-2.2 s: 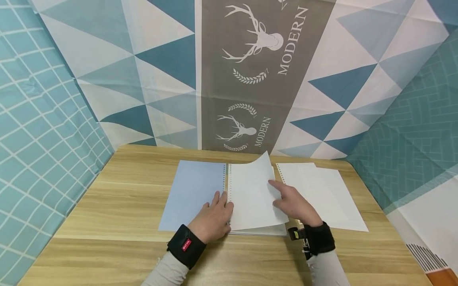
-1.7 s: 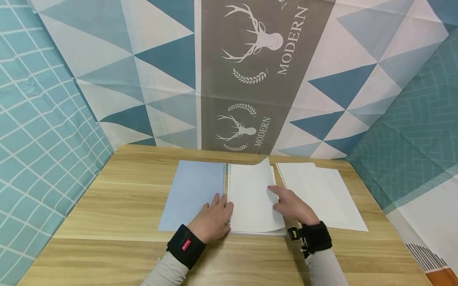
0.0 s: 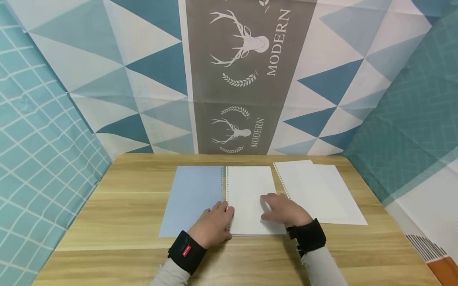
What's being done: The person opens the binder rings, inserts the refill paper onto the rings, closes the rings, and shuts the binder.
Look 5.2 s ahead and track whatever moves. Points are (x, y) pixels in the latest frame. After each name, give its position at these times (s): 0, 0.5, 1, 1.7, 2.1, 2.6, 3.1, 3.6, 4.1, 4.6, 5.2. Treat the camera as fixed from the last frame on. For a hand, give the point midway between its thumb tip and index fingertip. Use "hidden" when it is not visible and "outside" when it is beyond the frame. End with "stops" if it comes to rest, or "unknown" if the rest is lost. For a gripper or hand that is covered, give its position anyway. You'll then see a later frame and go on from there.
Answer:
white punched refill sheet: (253, 199) (251, 210) stops
white punched refill sheet: (328, 194) (328, 194) (328, 194) (328, 195) (329, 194) (329, 195) (330, 195) (327, 188) (328, 183) (328, 178) (328, 173)
white punched refill sheet: (294, 187) (294, 187) (294, 187) (294, 187) (298, 191) (301, 199) stops
left hand: (226, 230) (227, 231) (228, 231) (227, 230) (227, 231) (227, 230) (227, 230) (230, 223) (238, 195) (269, 214) (251, 197)
right hand: (258, 209) (280, 195) (338, 196) (352, 213) (352, 214) (356, 213) (359, 209) (348, 205) unknown

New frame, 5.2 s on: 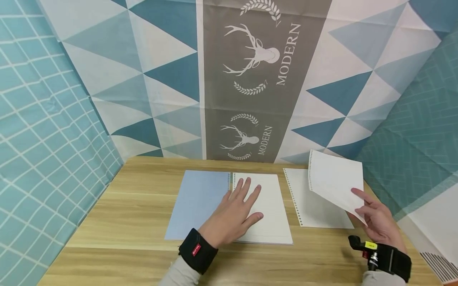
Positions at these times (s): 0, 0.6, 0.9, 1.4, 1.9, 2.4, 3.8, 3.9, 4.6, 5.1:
white punched refill sheet: (336, 181) (341, 175) (343, 169) (335, 161) (319, 155) (301, 153) (274, 163) (273, 165) (265, 175) (262, 178)
left hand: (258, 202) (249, 192) (241, 186) unknown
right hand: (353, 200) (357, 193) (360, 190) (356, 180) (343, 172) (325, 171) (299, 177) (298, 178) (286, 183) (283, 185)

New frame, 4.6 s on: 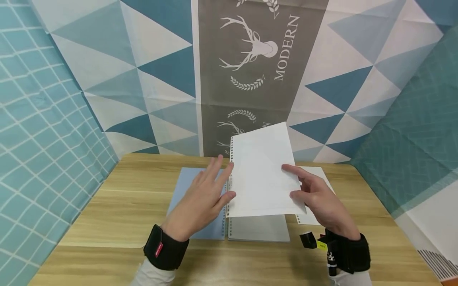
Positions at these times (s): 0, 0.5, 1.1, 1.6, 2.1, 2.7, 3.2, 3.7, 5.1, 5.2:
white punched refill sheet: (263, 172) (259, 175) (258, 180) (256, 183) (254, 185) (253, 187) (253, 189) stops
left hand: (229, 179) (233, 187) (236, 193) (238, 198) (238, 204) (238, 207) (235, 211) (232, 216) (229, 221) (228, 221)
right hand: (283, 181) (281, 183) (277, 186) (273, 188) (270, 189) (268, 190) (266, 191) stops

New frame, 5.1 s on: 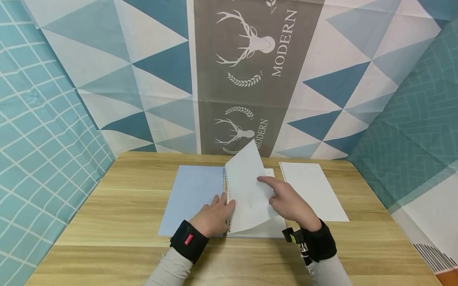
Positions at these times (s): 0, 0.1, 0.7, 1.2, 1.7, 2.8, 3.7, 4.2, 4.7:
white punched refill sheet: (248, 188) (249, 188) (249, 189) (251, 191) (252, 192) (251, 198) (254, 199) stops
right hand: (262, 189) (262, 189) (263, 190) (264, 190) (265, 190) (261, 196) (266, 201) (268, 204) (267, 208)

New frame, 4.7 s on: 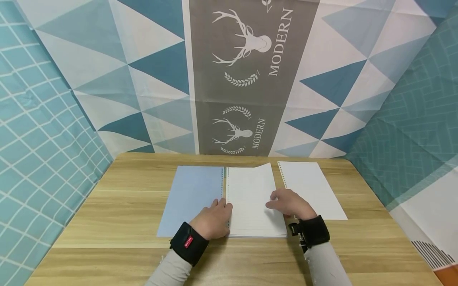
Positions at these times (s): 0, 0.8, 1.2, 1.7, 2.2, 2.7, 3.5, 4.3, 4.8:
left hand: (223, 224) (223, 224) (224, 224) (225, 226) (229, 227) (235, 226) (236, 224) (238, 214) (246, 193)
right hand: (266, 208) (265, 210) (265, 210) (255, 209) (249, 216) (250, 212) (251, 210) (251, 208) (253, 181)

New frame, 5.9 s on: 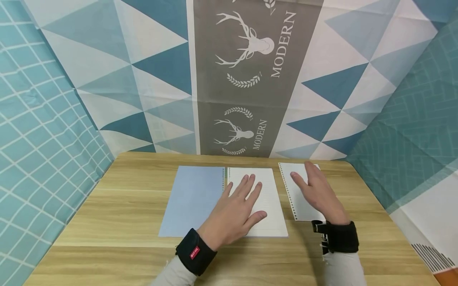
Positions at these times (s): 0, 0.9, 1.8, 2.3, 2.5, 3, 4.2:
left hand: (260, 199) (280, 225) (283, 253) (281, 258) stops
right hand: (297, 167) (331, 183) (329, 205) (329, 210) (329, 210) (333, 207) (344, 205)

